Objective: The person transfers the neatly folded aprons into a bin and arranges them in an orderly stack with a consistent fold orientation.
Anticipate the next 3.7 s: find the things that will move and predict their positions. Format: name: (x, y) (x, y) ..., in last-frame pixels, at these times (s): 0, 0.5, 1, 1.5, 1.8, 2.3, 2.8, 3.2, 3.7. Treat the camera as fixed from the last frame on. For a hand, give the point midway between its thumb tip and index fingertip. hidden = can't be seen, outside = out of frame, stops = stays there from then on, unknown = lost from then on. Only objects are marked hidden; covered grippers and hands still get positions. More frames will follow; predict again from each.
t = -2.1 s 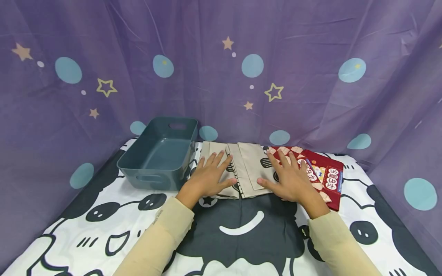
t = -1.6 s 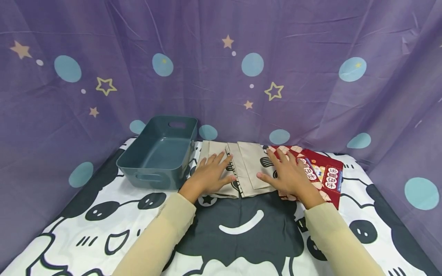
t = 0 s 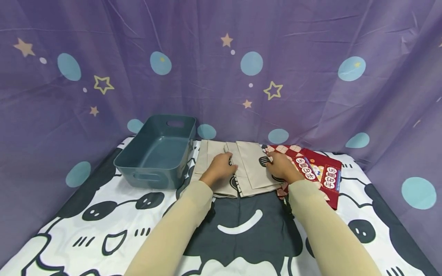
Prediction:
folded beige apron with black print: (251, 167) (252, 166) (252, 164) (251, 158) (250, 155) (249, 150) (248, 144) (243, 138) (232, 135)
left hand: (229, 159) (230, 159) (230, 156) (228, 150) (226, 148) (225, 142) (223, 135) (219, 130) (207, 126)
right hand: (262, 159) (261, 160) (262, 160) (261, 154) (261, 151) (261, 145) (261, 140) (257, 135) (246, 131)

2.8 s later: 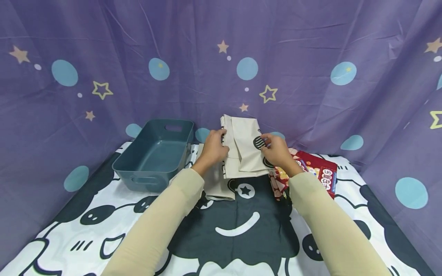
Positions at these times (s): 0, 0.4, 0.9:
folded beige apron with black print: (244, 146) (240, 141) (229, 137)
left hand: (221, 138) (216, 133) (204, 129)
right hand: (257, 142) (253, 137) (242, 134)

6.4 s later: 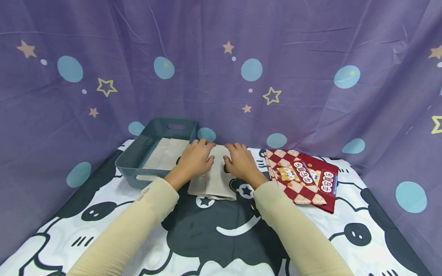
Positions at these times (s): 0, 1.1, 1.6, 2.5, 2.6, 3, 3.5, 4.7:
folded beige apron with black print: (215, 171) (217, 170) (217, 170) (222, 170) (223, 170) (225, 168) (228, 162) (229, 142)
left hand: (209, 151) (208, 171) (209, 172) (209, 172) (208, 172) (206, 171) (210, 163) (207, 144)
right hand: (220, 151) (223, 165) (225, 166) (231, 168) (231, 168) (232, 165) (236, 157) (236, 137)

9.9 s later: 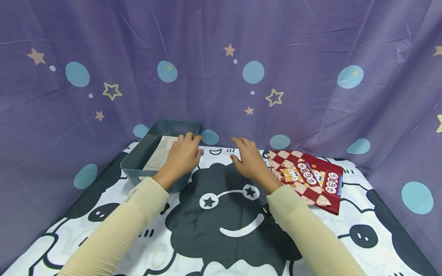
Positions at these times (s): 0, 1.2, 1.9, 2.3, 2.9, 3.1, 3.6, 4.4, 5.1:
left hand: (197, 144) (242, 166) (258, 169) (265, 171) (272, 173) (271, 173) (276, 176) (276, 182) (273, 180)
right hand: (226, 146) (271, 159) (290, 161) (298, 162) (303, 166) (305, 169) (307, 176) stops

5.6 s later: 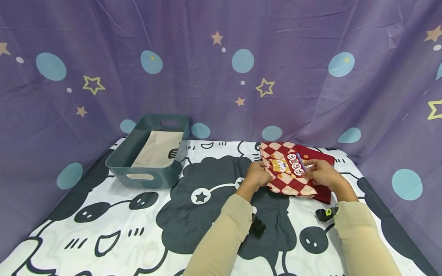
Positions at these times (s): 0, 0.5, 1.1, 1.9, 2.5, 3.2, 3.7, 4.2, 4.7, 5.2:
folded red and cream checkered apron: (287, 168) (287, 167) (290, 162) (280, 154) (269, 154) (258, 158) (249, 157) (245, 155) (239, 149) (230, 142)
left hand: (265, 172) (264, 170) (266, 166) (256, 157) (244, 155) (232, 157) (225, 157) (219, 156) (213, 152) (204, 144)
right hand: (298, 170) (297, 168) (301, 162) (291, 155) (281, 156) (269, 160) (262, 159) (258, 158) (252, 152) (245, 145)

